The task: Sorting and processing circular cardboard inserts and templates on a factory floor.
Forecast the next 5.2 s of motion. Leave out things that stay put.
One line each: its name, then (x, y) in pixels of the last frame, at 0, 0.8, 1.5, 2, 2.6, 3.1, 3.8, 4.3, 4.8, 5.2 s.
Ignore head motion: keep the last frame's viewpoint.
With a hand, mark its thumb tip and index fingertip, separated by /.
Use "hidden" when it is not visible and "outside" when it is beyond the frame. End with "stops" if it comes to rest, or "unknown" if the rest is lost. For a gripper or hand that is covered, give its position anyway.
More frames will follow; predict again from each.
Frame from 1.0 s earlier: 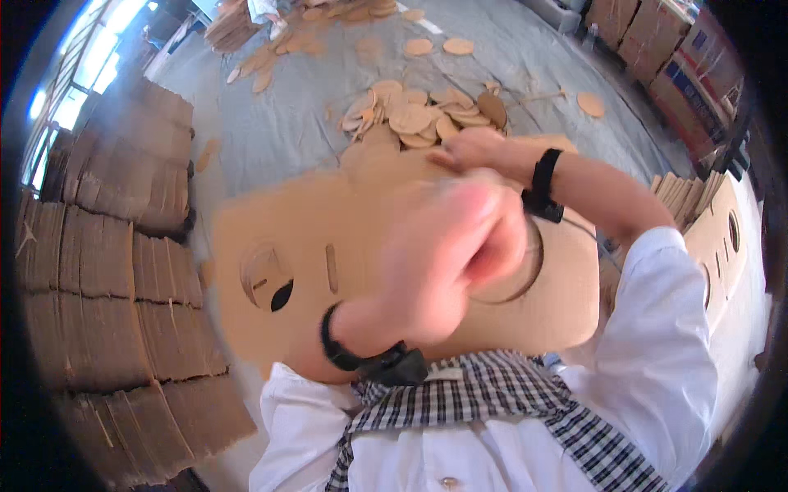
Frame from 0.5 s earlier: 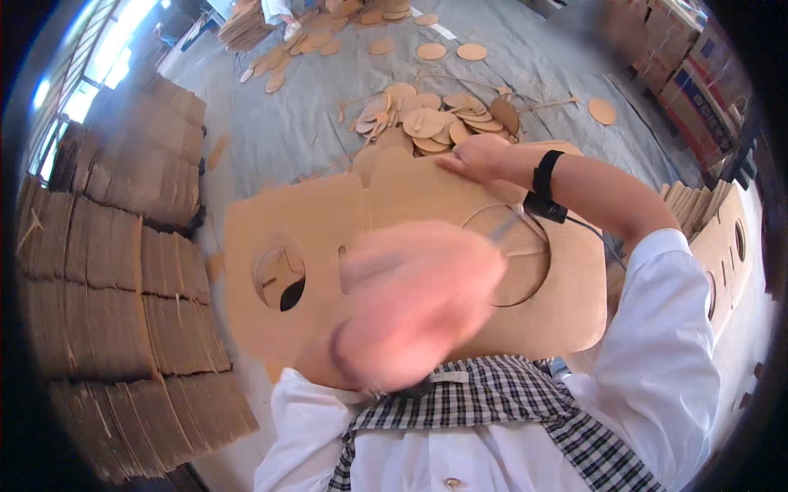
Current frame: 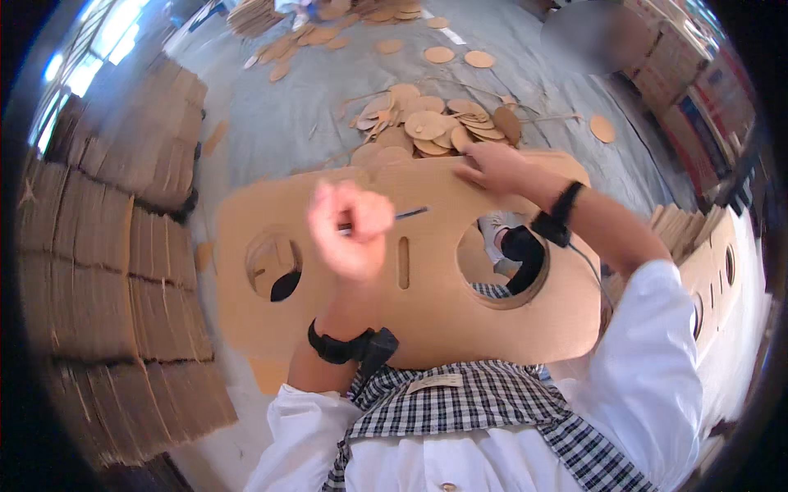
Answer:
stack of cardboard templates with round holes: (400, 264) (391, 274) (401, 281) (393, 268) (396, 237) (375, 277) (348, 308) (361, 299) (371, 262) (360, 224)
left hand: (312, 186)/(348, 231) (337, 224)/(366, 256) (315, 241)/(355, 281) (269, 233)/(304, 267) (223, 240)/(254, 263) (330, 322)/(326, 302) (308, 331)/(303, 305) (317, 324)/(315, 305) (282, 285)/(277, 291) (250, 205)/(262, 212)
right hand: (460, 172)/(470, 153) (473, 85)/(482, 60) (430, 155)/(467, 161) (428, 152)/(463, 158) (439, 118)/(475, 119) (429, 227)/(449, 226) (361, 105)/(373, 105) (321, 158)/(322, 134) (590, 52)/(583, 30) (592, 256)/(622, 233)

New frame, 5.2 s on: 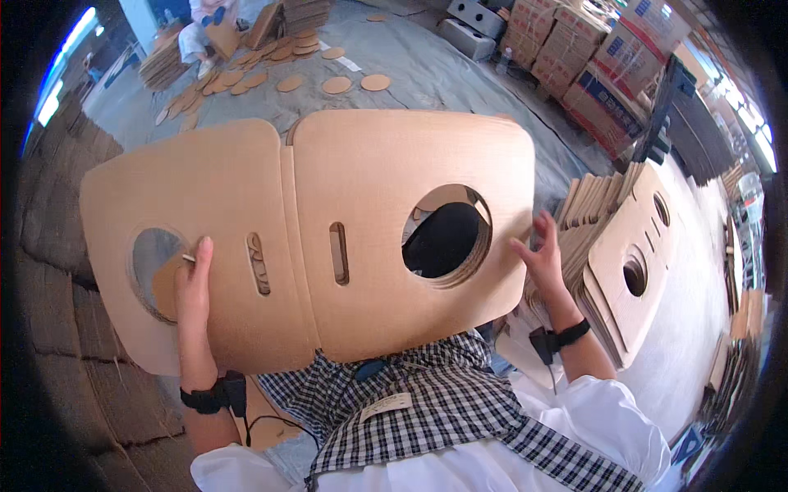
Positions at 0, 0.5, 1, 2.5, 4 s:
stack of cardboard templates with round holes: (302, 246) (323, 273) (338, 216) hidden hidden
left hand: (204, 241)/(212, 249) (243, 276)/(250, 288) (200, 187)/(201, 187) (253, 408)/(255, 416) (312, 429)/(326, 430)
right hand: (514, 241)/(539, 216) (494, 217)/(498, 224) (557, 288)/(536, 277) (347, 158)/(347, 166) (215, 228)/(215, 217)

